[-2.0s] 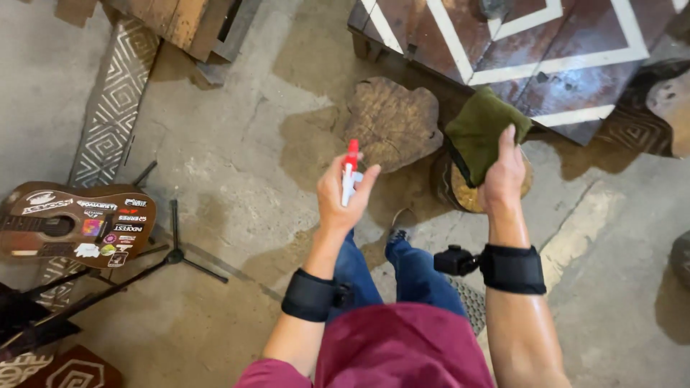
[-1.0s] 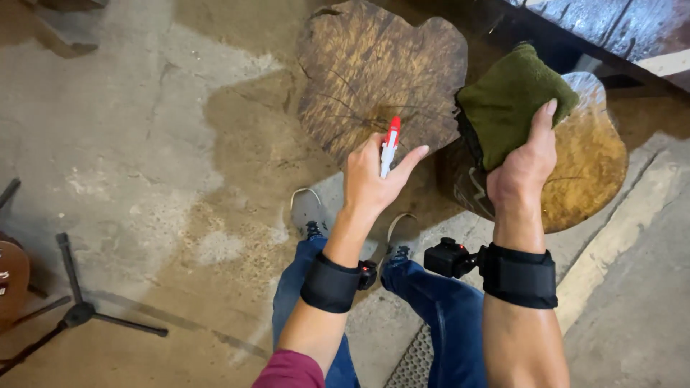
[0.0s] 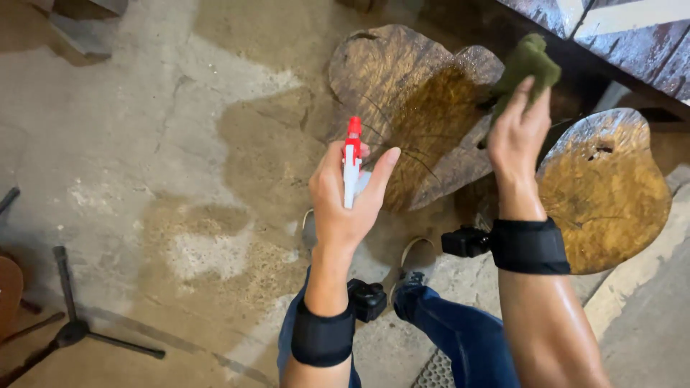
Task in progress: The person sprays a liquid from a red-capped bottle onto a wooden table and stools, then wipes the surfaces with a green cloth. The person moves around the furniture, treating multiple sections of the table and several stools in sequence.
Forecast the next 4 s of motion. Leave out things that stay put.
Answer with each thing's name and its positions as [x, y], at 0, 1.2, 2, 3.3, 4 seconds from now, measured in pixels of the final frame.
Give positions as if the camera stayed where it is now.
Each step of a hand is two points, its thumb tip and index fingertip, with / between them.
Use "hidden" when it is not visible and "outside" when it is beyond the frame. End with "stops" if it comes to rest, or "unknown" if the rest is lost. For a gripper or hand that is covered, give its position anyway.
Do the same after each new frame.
white spray bottle with red nozzle: [353, 164] [281, 148] [346, 153] [306, 159] [346, 189]
green cloth: [524, 73] [394, 32] [412, 55] [404, 59] [398, 109]
left hand: [394, 154]/[363, 154] [310, 129]/[291, 127] [376, 139]/[356, 135] [331, 144]/[316, 143] [364, 175]/[355, 167]
right hand: [530, 79]/[527, 66] [365, 66]/[375, 13] [387, 91]/[387, 41] [370, 91]/[384, 41] [386, 150]/[371, 108]

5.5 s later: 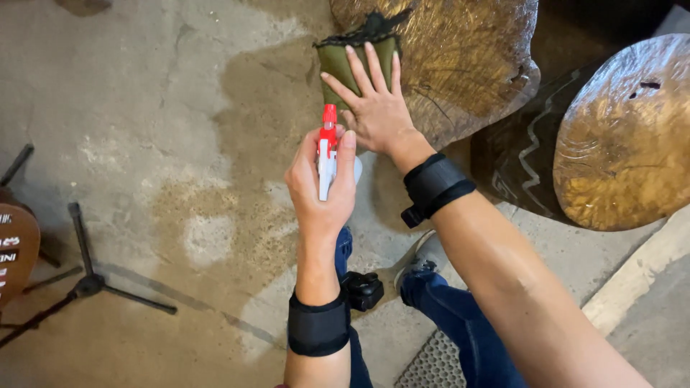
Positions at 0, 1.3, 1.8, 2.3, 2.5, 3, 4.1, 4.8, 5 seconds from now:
white spray bottle with red nozzle: [330, 154] [321, 151] [263, 152] [218, 186] [192, 221] hidden hidden hidden hidden
green cloth: [358, 63] [423, 119] [357, 80] [280, 89] [322, 128] [560, 285] hidden hidden hidden
left hand: [348, 136]/[337, 131] [342, 132]/[333, 129] [277, 130]/[273, 129] [231, 162]/[223, 153] [207, 196]/[194, 181] unknown
right hand: [344, 117]/[327, 72] [385, 149]/[402, 109] [326, 117]/[326, 70] [298, 79]/[292, 60] [357, 106]/[338, 98] [649, 300]/[604, 213] unknown

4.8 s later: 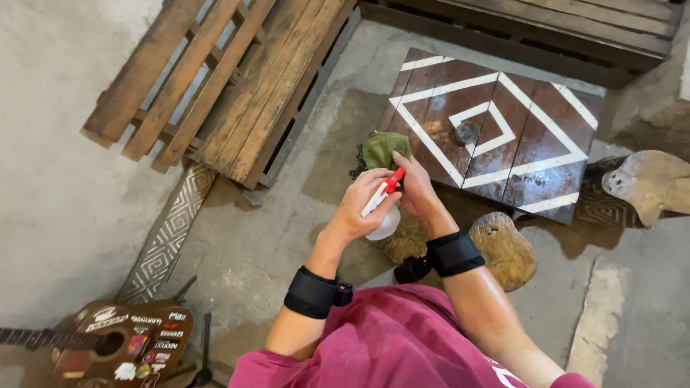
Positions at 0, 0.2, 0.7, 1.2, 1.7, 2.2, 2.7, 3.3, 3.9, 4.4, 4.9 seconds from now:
white spray bottle with red nozzle: [382, 202] [349, 191] [228, 156] [231, 125] [267, 48] [292, 4] outside [351, 25] [375, 60] [390, 55] [396, 45]
green cloth: [382, 152] [384, 147] [374, 146] [376, 120] [410, 71] [419, 47] [438, 63] [443, 71] [457, 78] [423, 90] [428, 80]
left hand: [397, 197]/[396, 179] [363, 189]/[362, 174] [239, 154]/[238, 136] [242, 119]/[241, 105] [277, 43]/[277, 32] outside outside [361, 22]/[361, 20] [384, 59]/[382, 54] [397, 54]/[395, 49] [403, 43]/[401, 39]
right hand: [398, 152]/[385, 149] [394, 155]/[390, 143] [377, 147]/[386, 134] [384, 120]/[391, 110] [413, 71]/[422, 64] [429, 42]/[435, 35] [450, 63]/[448, 55] [456, 70]/[459, 68] [450, 82]/[464, 77] [412, 93]/[427, 85] [416, 80]/[432, 75]

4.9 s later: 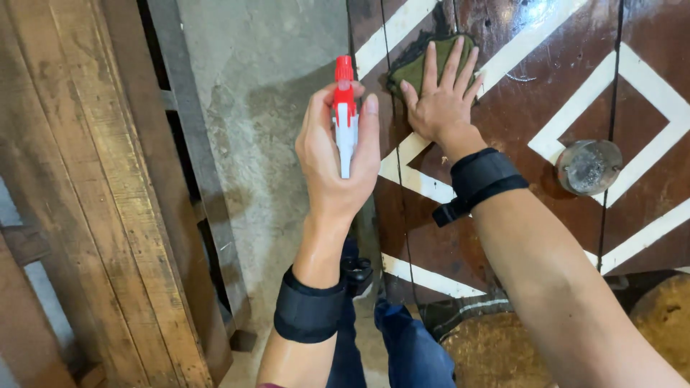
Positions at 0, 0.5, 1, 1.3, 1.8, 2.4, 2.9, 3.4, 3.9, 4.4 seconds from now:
white spray bottle with red nozzle: [345, 119] [340, 61] [302, 73] [306, 69] [315, 109] [325, 138] [305, 140] [321, 114] [351, 97] [337, 116]
green cloth: [431, 67] outside outside outside [361, 19] outside outside [387, 32] [464, 14] [484, 42]
left hand: [367, 101]/[351, 88] [364, 40]/[345, 24] [320, 51]/[302, 40] [324, 50]/[308, 38] [334, 86]/[314, 76] [347, 117]/[327, 105] [326, 121]/[307, 110] [341, 94]/[324, 83] [376, 78]/[356, 63] [360, 97]/[342, 83]
right hand: [402, 83]/[434, 40] [422, 10]/outside outside [370, 10]/outside [357, 64]/[340, 17] [485, 13]/outside outside [368, 78]/[355, 30] [446, 55]/[464, 2] [450, 61]/[469, 19]

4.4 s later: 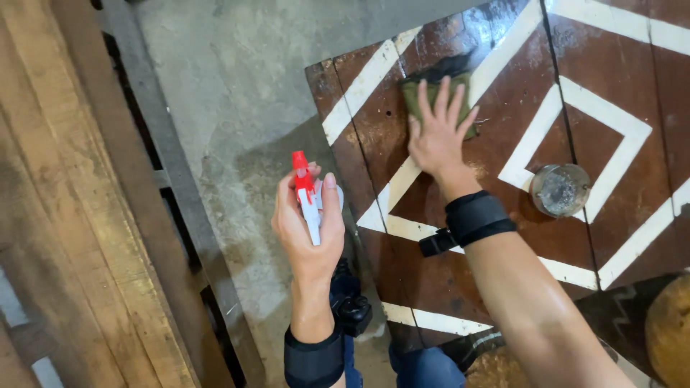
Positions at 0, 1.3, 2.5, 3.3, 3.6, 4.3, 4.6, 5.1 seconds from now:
white spray bottle with red nozzle: [309, 198] [322, 260] [336, 304] [350, 339] [344, 344] [368, 367] [359, 379] outside
green cloth: [439, 97] [462, 119] [412, 161] [429, 166] [366, 200] [469, 191] [451, 202] [380, 272]
left hand: [328, 179]/[309, 169] [340, 241]/[320, 233] [354, 288]/[339, 278] [366, 321]/[349, 314] [359, 326]/[341, 320] [384, 347]/[367, 339] [375, 362]/[359, 354] [369, 382]/[351, 372]
right hand: [412, 116]/[422, 80] [443, 149]/[457, 113] [404, 190]/[410, 154] [412, 192]/[413, 156] [366, 238]/[347, 209] [459, 217]/[467, 183] [431, 227]/[436, 193] [378, 307]/[360, 282]

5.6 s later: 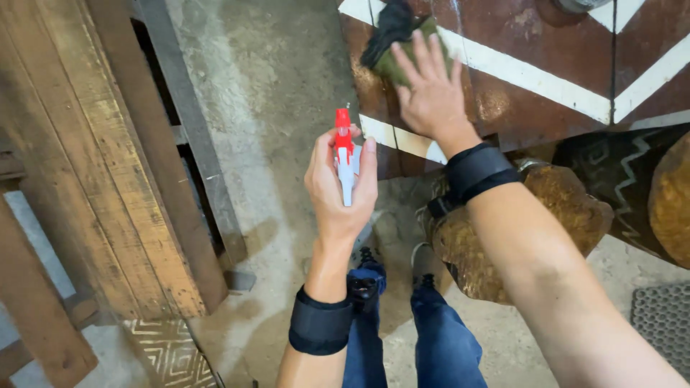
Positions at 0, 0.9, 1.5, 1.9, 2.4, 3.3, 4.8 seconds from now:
white spray bottle with red nozzle: [345, 157] [343, 196] [368, 237] [360, 240] [321, 253] outside hidden
green cloth: [403, 48] [397, 97] [443, 102] [483, 110] [395, 140] outside hidden
left hand: [368, 143]/[352, 132] [365, 178]/[344, 168] [387, 220]/[369, 210] [378, 224]/[360, 213] [341, 236]/[324, 225] outside unknown
right hand: [399, 87]/[395, 44] [381, 142]/[375, 101] [431, 137]/[429, 99] [457, 139]/[470, 104] [383, 176]/[379, 142] outside/[373, 340] unknown

